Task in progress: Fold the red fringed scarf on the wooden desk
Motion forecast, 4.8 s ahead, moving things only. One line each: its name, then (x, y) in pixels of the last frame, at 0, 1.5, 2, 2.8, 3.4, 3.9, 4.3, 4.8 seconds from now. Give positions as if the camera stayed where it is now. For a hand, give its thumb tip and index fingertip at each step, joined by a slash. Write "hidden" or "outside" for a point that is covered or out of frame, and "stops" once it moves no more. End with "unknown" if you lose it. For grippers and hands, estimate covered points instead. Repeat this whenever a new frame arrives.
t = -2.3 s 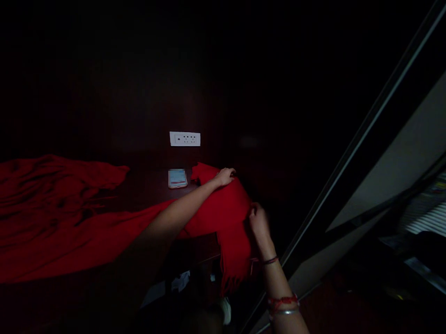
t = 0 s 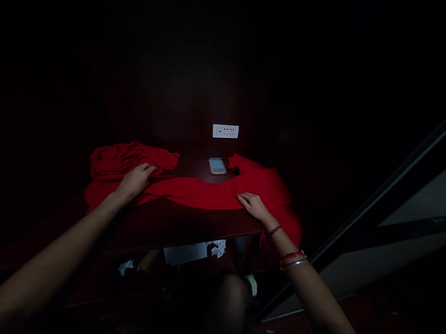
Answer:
red fringed scarf: (206, 195) (209, 193) (210, 194) (213, 196) (209, 193) (205, 189) (204, 185) (198, 182)
right hand: (238, 198)/(235, 199) (233, 208)/(232, 209) (234, 207)/(232, 207) (233, 210)/(231, 210) (220, 212)/(220, 204) (210, 195)/(209, 195) (215, 186)/(217, 189) (225, 181)/(226, 184)

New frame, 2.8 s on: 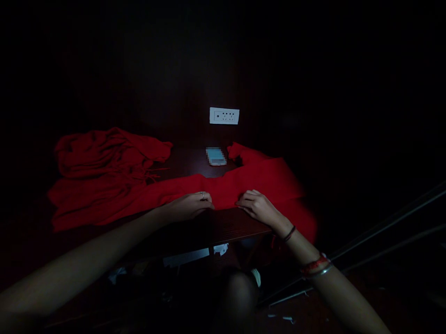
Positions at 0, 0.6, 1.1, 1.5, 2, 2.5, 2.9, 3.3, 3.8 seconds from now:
red fringed scarf: (215, 191) (211, 188) (205, 183) (203, 178) (197, 175) (196, 177) (198, 176) (197, 177) (198, 180)
left hand: (209, 207)/(214, 211) (202, 197)/(206, 198) (200, 194)/(201, 190) (182, 179)/(193, 170) (82, 177)/(92, 160) (122, 195)/(132, 178) (96, 143)/(111, 123) (137, 185)/(142, 173) unknown
right hand: (240, 207)/(236, 206) (225, 210)/(224, 200) (211, 190)/(210, 189) (217, 180)/(218, 183) (227, 173)/(228, 176) (227, 175)/(224, 174) (226, 175)/(224, 177) stops

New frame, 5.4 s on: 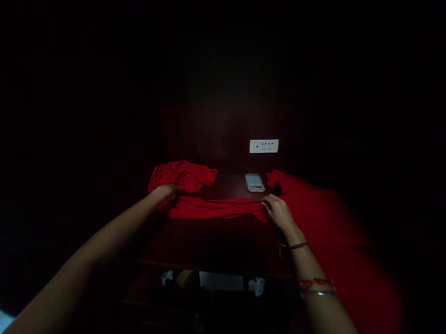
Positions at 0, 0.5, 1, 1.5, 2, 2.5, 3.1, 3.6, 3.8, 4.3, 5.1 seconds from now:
red fringed scarf: (236, 207) (246, 208) (246, 218) (250, 219) (252, 217) (255, 213) (256, 220) (254, 218) (264, 219) (258, 220) (241, 210)
right hand: (264, 202)/(261, 204) (260, 202)/(257, 203) (252, 235)/(251, 236) (264, 238)/(261, 236) (267, 240)/(261, 237) (270, 240)/(262, 238) (262, 238)/(262, 233) (260, 240)/(261, 234) (275, 221)/(276, 214) (292, 229)/(291, 215) unknown

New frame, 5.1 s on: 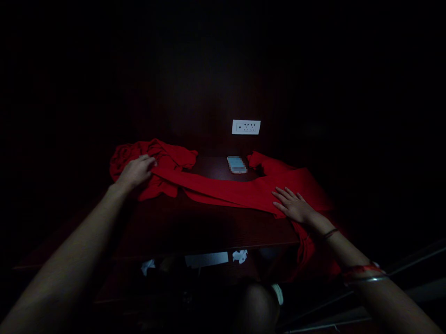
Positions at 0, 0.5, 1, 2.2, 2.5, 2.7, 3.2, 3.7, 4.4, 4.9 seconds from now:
left hand: (152, 171)/(157, 167) (144, 192)/(138, 180) (157, 173)/(149, 167) (204, 197)/(210, 198) (210, 213)/(214, 204) (210, 207)/(218, 199) (206, 197)/(213, 196) (221, 202)/(222, 201) (215, 206)/(217, 207) (213, 202)/(209, 204)

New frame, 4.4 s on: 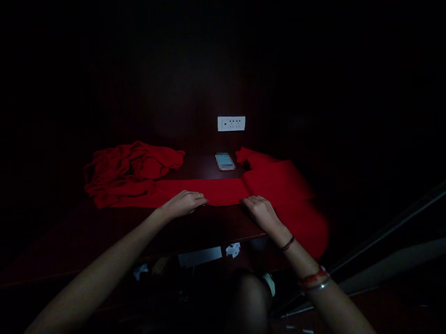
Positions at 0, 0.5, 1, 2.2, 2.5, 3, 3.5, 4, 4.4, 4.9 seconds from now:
left hand: (202, 204)/(205, 205) (201, 201)/(197, 203) (200, 202)/(204, 201) (216, 203)/(223, 192) (202, 197)/(208, 190) (189, 206)/(210, 202) (199, 202)/(203, 201) (200, 200)/(201, 200) (201, 204)/(204, 202) (202, 199)/(210, 196)
right hand: (246, 205)/(242, 204) (250, 203)/(246, 204) (248, 206)/(244, 206) (249, 207)/(245, 209) (250, 206)/(247, 209) (235, 206)/(229, 203) (222, 200)/(219, 199) (215, 207)/(213, 195) (217, 201)/(216, 202) (217, 204)/(217, 205)

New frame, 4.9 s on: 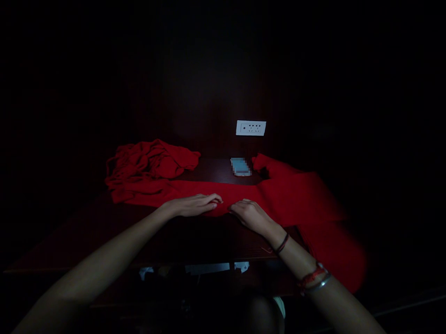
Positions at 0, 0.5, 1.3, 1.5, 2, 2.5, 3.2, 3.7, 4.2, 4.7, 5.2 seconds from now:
red fringed scarf: (229, 197) (230, 199) (227, 198) (226, 197) (221, 195) (215, 192) (214, 193) (211, 192) (210, 193) (209, 192) (217, 193)
left hand: (216, 206)/(224, 203) (227, 202)/(234, 194) (209, 196)/(213, 192) (205, 218)/(209, 207) (206, 198)/(207, 195) (205, 192)/(203, 194) (204, 201)/(203, 194) (202, 191)/(199, 194) (203, 192)/(202, 194) (199, 191)/(197, 191) (205, 207)/(214, 198)
right hand: (232, 213)/(231, 214) (231, 220)/(231, 221) (233, 215)/(230, 214) (233, 208)/(231, 208) (230, 204)/(228, 198) (215, 193)/(214, 195) (218, 192)/(217, 195) (210, 196)/(210, 194) (212, 192)/(213, 195) (209, 192)/(211, 194) (208, 214)/(209, 215)

